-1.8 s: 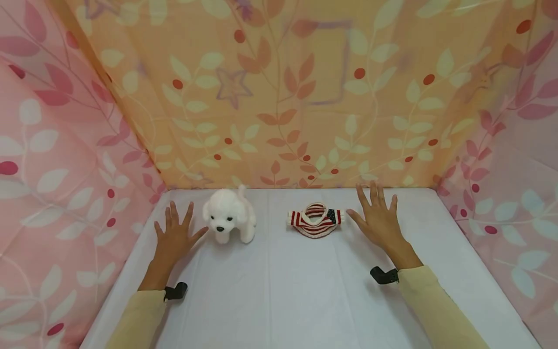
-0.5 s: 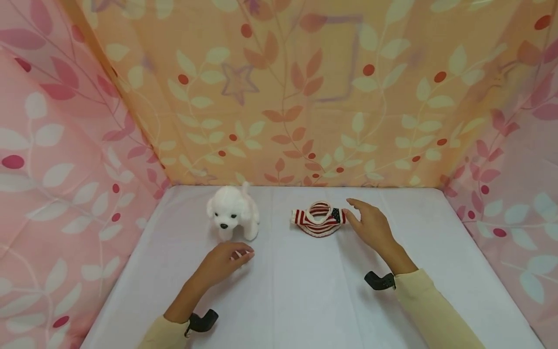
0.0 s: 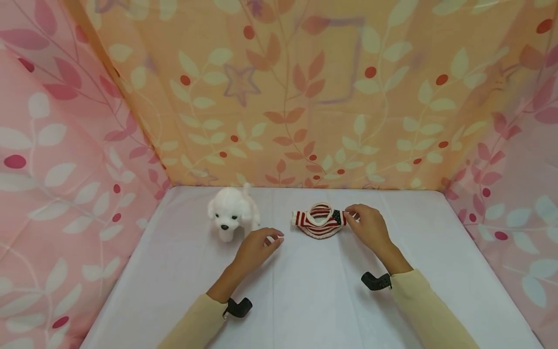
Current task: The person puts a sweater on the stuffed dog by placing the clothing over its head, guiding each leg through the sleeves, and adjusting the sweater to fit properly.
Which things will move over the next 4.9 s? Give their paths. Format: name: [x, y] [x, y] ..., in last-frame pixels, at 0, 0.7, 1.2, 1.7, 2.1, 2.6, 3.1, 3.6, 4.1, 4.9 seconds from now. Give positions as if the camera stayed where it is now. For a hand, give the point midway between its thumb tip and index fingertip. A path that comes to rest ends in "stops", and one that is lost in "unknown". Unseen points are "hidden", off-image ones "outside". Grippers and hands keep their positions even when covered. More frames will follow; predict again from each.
red and white striped sweater: [320, 221] [321, 221] [320, 222] [321, 222] [319, 220] [313, 216] [298, 208] [276, 203] [249, 195] [228, 197]
left hand: [282, 239] [302, 218] [307, 221] [307, 223] [305, 216] [297, 210] [278, 203] [251, 196] [222, 186] [198, 189]
right hand: [345, 213] [335, 212] [332, 217] [334, 222] [335, 214] [329, 209] [316, 202] [297, 196] [271, 186] [245, 186]

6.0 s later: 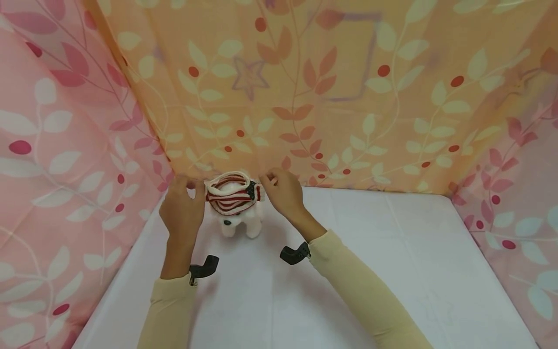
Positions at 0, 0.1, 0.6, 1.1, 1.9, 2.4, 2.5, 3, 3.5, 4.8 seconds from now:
red and white striped sweater: [232, 194] [231, 194] [231, 194] [231, 194] [231, 194] [233, 198] [233, 199] [233, 205] [233, 204] [237, 214]
left hand: [193, 182] [187, 179] [188, 192] [206, 202] [209, 198] [208, 204] [208, 206] [203, 211] [213, 213] [220, 223]
right hand: [260, 178] [266, 175] [275, 192] [258, 204] [250, 203] [255, 208] [255, 210] [261, 216] [255, 214] [252, 227]

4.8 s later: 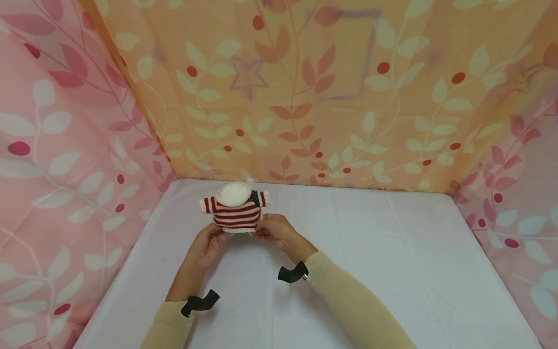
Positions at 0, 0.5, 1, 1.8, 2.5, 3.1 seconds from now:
left hand: [220, 223] [217, 220] [216, 214] [215, 218] [192, 200] [222, 189]
right hand: [252, 227] [256, 223] [254, 212] [257, 214] [267, 190] [240, 189]

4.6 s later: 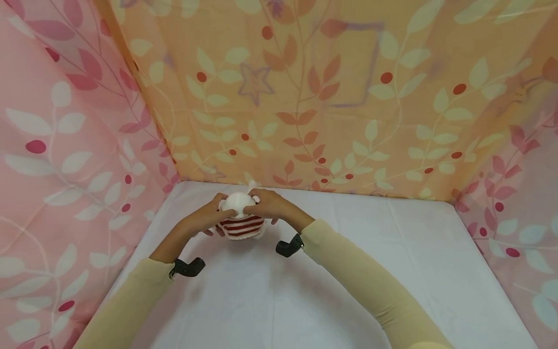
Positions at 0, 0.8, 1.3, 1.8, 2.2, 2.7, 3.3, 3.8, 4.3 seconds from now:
red and white striped sweater: [242, 226] [245, 231] [245, 231] [247, 233] [248, 235] [248, 236] [250, 230] stops
left hand: [231, 206] [233, 212] [229, 212] [229, 215] [230, 217] [231, 221] [231, 215] [219, 218] [241, 231]
right hand: [243, 207] [247, 211] [250, 207] [257, 210] [259, 213] [259, 215] [263, 210] [260, 188] [240, 192]

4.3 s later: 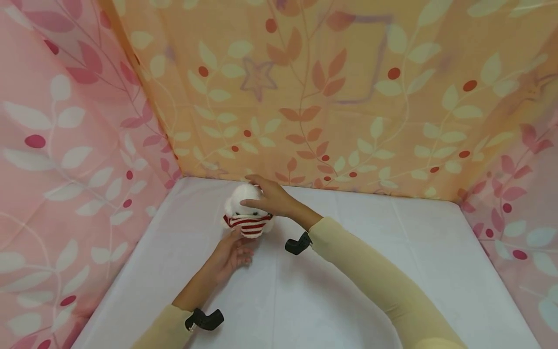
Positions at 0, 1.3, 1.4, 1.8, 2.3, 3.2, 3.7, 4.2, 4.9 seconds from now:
white stuffed dog: [247, 207] [249, 211] [249, 210] [249, 211] [249, 208] [260, 207] [277, 220] [296, 240] [296, 242]
red and white striped sweater: [250, 226] [251, 228] [251, 228] [252, 228] [252, 227] [262, 222] [277, 215] [296, 220] [296, 218]
left hand: [242, 229] [249, 242] [247, 239] [240, 232] [231, 218] [249, 222] [260, 226] [277, 238] [277, 233]
right hand: [242, 190] [245, 190] [245, 191] [247, 189] [270, 205] [270, 216] [288, 223] [310, 237] [319, 238]

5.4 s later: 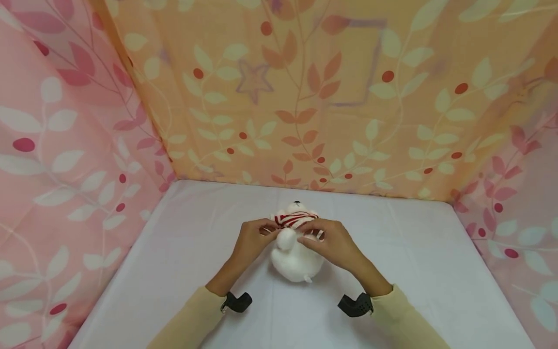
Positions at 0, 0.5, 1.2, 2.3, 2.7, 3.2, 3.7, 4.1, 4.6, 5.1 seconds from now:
red and white striped sweater: [294, 220] [292, 219] [292, 218] [291, 222] [291, 222] [291, 224] [287, 224] [286, 227] stops
left hand: [280, 231] [281, 228] [277, 225] [280, 229] [283, 224] [287, 230] [287, 237] [266, 223] [269, 229] [275, 227]
right hand: [299, 238] [286, 245] [282, 238] [294, 219] [288, 225] stops

